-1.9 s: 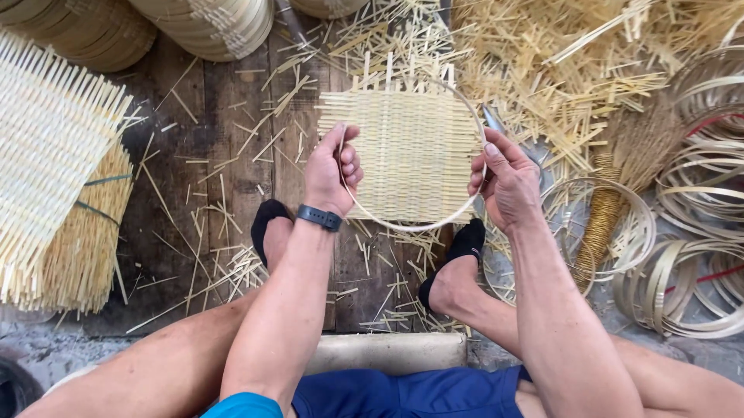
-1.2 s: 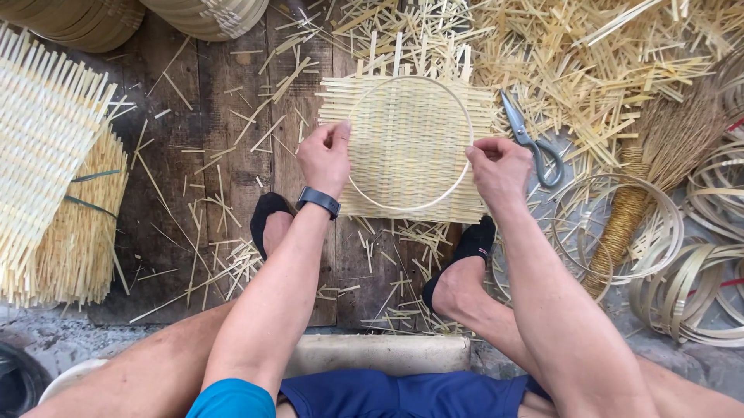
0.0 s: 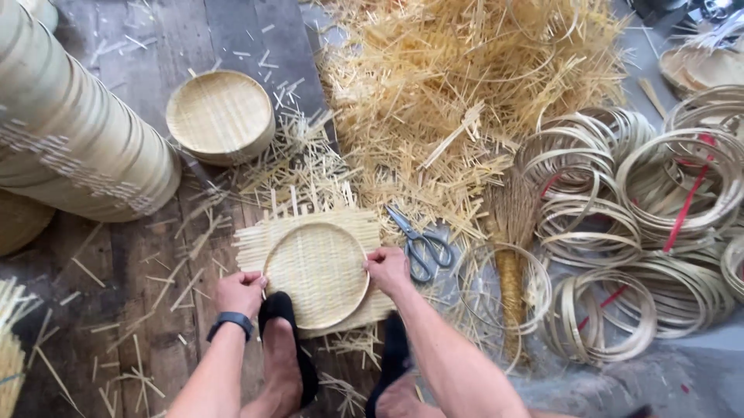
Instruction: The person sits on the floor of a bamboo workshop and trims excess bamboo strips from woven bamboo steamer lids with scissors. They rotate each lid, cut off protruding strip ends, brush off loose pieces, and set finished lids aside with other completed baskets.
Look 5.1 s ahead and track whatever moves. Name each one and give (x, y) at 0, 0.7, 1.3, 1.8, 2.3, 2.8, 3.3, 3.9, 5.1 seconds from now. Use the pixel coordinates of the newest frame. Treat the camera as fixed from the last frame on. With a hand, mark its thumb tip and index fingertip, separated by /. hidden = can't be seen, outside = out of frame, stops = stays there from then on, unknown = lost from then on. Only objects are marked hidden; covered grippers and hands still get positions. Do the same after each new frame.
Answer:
thin bamboo hoop: (316, 274) (322, 288) (311, 290) (308, 263) (308, 258) (308, 243) (311, 268) stops
woven bamboo mat: (314, 269) (319, 262) (312, 266) (306, 243) (313, 242) (315, 210) (316, 241) (319, 243) (317, 232)
round wooden mold with handle: hidden hidden hidden hidden (307, 256) (307, 243) (312, 267) stops
large metal scissors: (416, 240) (416, 240) (416, 240) (416, 240) (402, 226) (401, 237) (360, 249) (367, 248) (355, 246)
left hand: (263, 279)/(258, 275) (300, 245)/(300, 230) (294, 232)/(295, 234) (310, 237)/(292, 222) (312, 308)/(316, 290) (323, 269)/(302, 221) (323, 283)/(309, 241) (317, 295)/(318, 246) (337, 285)/(286, 238)
right hand: (365, 263)/(369, 260) (295, 343)/(288, 291) (316, 241)/(313, 229) (367, 194)/(360, 195) (415, 254)/(420, 242) (407, 269)/(410, 261) (368, 263)/(389, 248) (385, 249)/(394, 248) (374, 252)/(386, 244)

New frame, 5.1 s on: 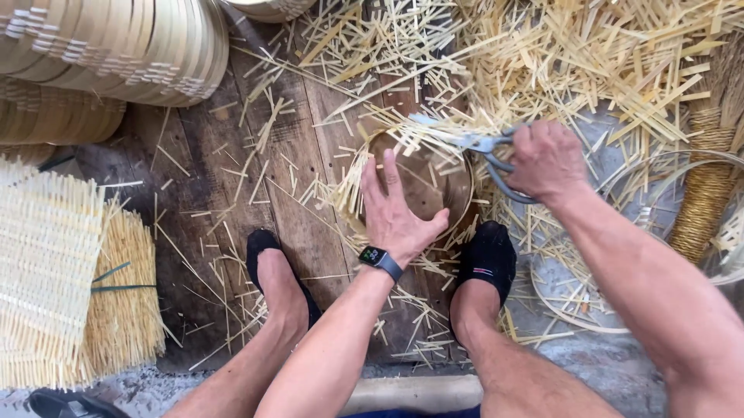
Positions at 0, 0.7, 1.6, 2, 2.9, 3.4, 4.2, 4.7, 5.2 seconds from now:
woven bamboo mat: (409, 186) (418, 187) (413, 190) (411, 192) (413, 194) (413, 197) (401, 192) (405, 188) (426, 191)
round wooden mold with handle: (413, 188) (420, 189) (413, 193) (411, 193) (413, 196) (413, 198) (401, 192) (405, 189) (426, 195)
large metal scissors: (484, 144) (490, 143) (499, 149) (491, 150) (511, 146) (503, 162) (573, 161) (575, 111) (543, 130)
left hand: (444, 211)/(380, 148) (437, 210)/(389, 160) (403, 223)/(418, 159) (410, 224)/(435, 178) (445, 230)/(426, 166) (426, 221)/(435, 167) (421, 213)/(395, 156) (373, 138)/(364, 128) (433, 133)/(423, 133)
right hand: (511, 156)/(534, 145) (520, 154)/(541, 140) (523, 146)/(541, 146) (514, 157)/(534, 148) (518, 166)/(548, 158) (527, 174)/(544, 180) (580, 188)/(596, 172) (552, 150)/(579, 143) (480, 175)/(485, 179)

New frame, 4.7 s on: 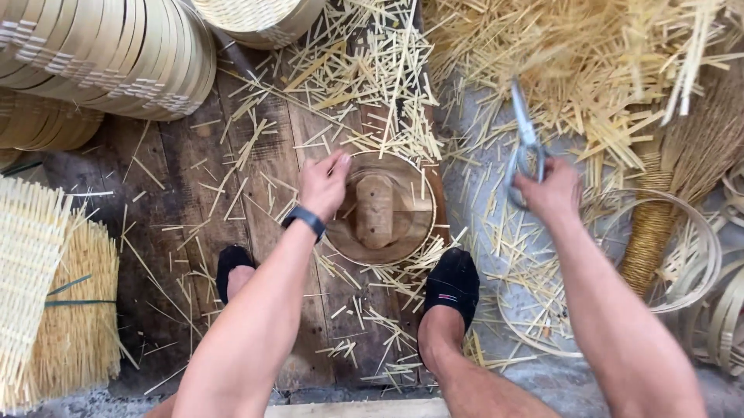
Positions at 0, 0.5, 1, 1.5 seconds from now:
thin bamboo hoop: (377, 208) (397, 211) (397, 217) (389, 190)
woven bamboo mat: (377, 208) (397, 211) (397, 217) (389, 190)
round wooden mold with handle: (377, 209) (397, 215) (398, 219) (388, 190)
large metal scissors: (527, 142) (499, 157) stops
left hand: (346, 160)/(338, 151) (402, 157)/(393, 157) (346, 210)/(336, 206) (366, 235)/(372, 235)
right hand: (510, 176)/(535, 170) (446, 197)/(451, 201) (449, 221)/(449, 223) (431, 220)/(429, 221)

